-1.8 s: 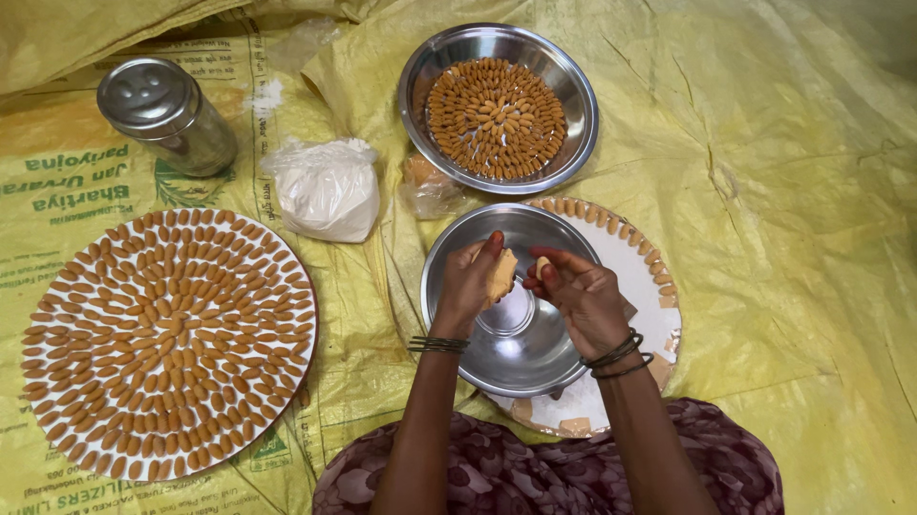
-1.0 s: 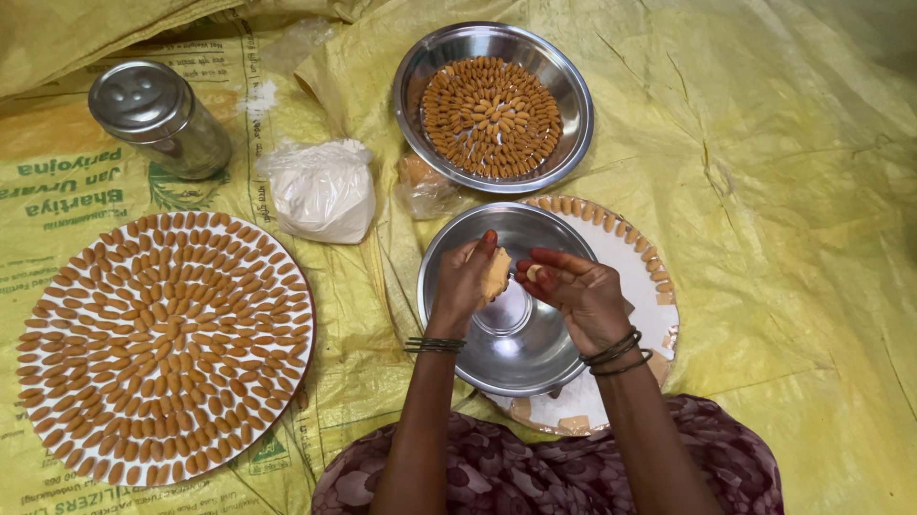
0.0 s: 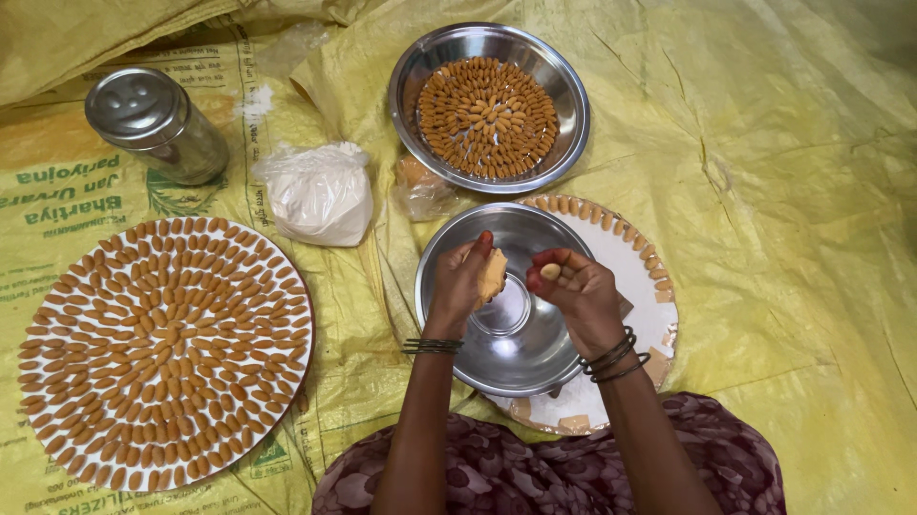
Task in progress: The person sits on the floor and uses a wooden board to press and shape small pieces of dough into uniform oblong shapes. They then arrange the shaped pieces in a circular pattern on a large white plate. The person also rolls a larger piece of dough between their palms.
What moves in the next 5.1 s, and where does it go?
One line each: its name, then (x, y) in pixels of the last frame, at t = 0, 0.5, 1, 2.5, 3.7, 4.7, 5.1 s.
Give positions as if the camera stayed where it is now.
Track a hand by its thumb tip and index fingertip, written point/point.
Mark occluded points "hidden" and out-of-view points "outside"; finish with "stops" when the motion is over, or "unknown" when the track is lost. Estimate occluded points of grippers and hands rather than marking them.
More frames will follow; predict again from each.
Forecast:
large lump of dough: (491, 273) (490, 273) (490, 274) (494, 289) (513, 288) (505, 287) (494, 279)
small dough piece: (550, 270) (550, 268) (543, 272) (608, 258) stops
left hand: (486, 234)/(499, 258) (484, 233)/(498, 255) (482, 232)/(497, 258) (488, 246)/(504, 272) (507, 249)/(531, 252) (521, 264)/(528, 276) (500, 246)/(509, 257)
right hand: (537, 277)/(536, 260) (543, 263)/(532, 256) (552, 264)/(538, 262) (604, 254)/(605, 243) (523, 295)/(517, 261) (570, 256)/(558, 247) (551, 278)/(545, 260)

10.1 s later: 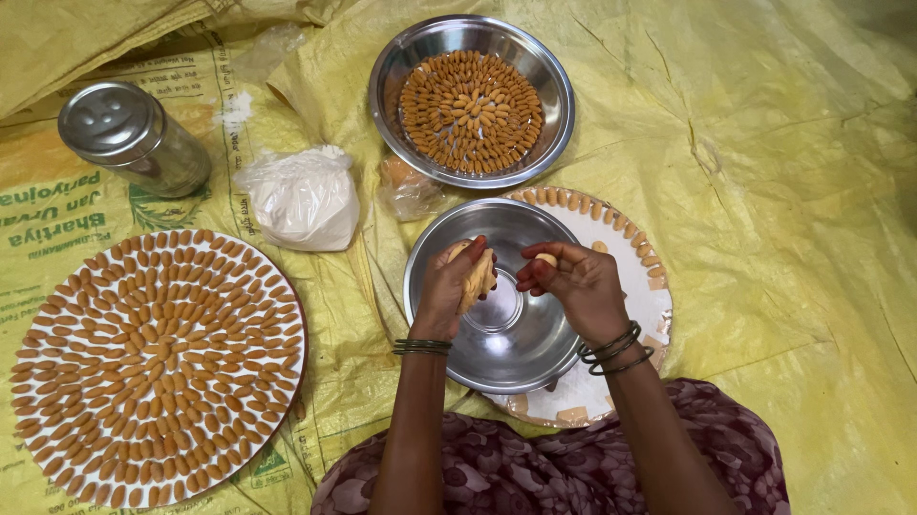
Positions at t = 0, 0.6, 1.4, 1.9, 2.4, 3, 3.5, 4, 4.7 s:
large lump of dough: (479, 276) (474, 280) (476, 290) (495, 284) (502, 287) (505, 289) (501, 288) (500, 290) (487, 275)
small dough piece: (546, 260) hidden hidden (614, 253) stops
small dough piece: hidden hidden hidden hidden hidden hidden hidden (536, 269) (540, 251)
left hand: (480, 238)/(490, 256) (479, 242)/(488, 262) (469, 245)/(487, 270) (476, 240)/(506, 248) (508, 250)/(521, 254) (512, 248)/(525, 243) (500, 245)/(524, 250) (525, 276)/(526, 286) (504, 251)/(506, 260)
right hand: (535, 265)/(526, 255) (585, 239)/(575, 238) (607, 260)/(605, 250) (503, 296)/(501, 261) (512, 273)/(510, 258) (520, 273)/(516, 260) (513, 289)/(514, 261) (527, 272)/(525, 267) (552, 262)/(545, 237)

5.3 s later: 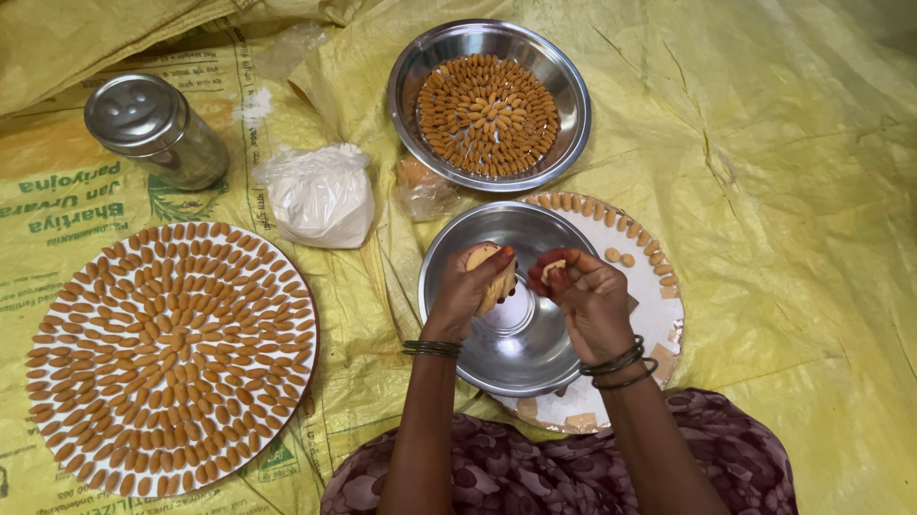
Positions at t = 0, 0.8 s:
large lump of dough: (494, 278) (461, 275)
left hand: (508, 250)/(512, 261) (448, 235)/(467, 254)
right hand: (550, 268)/(541, 259) (582, 345)/(575, 334)

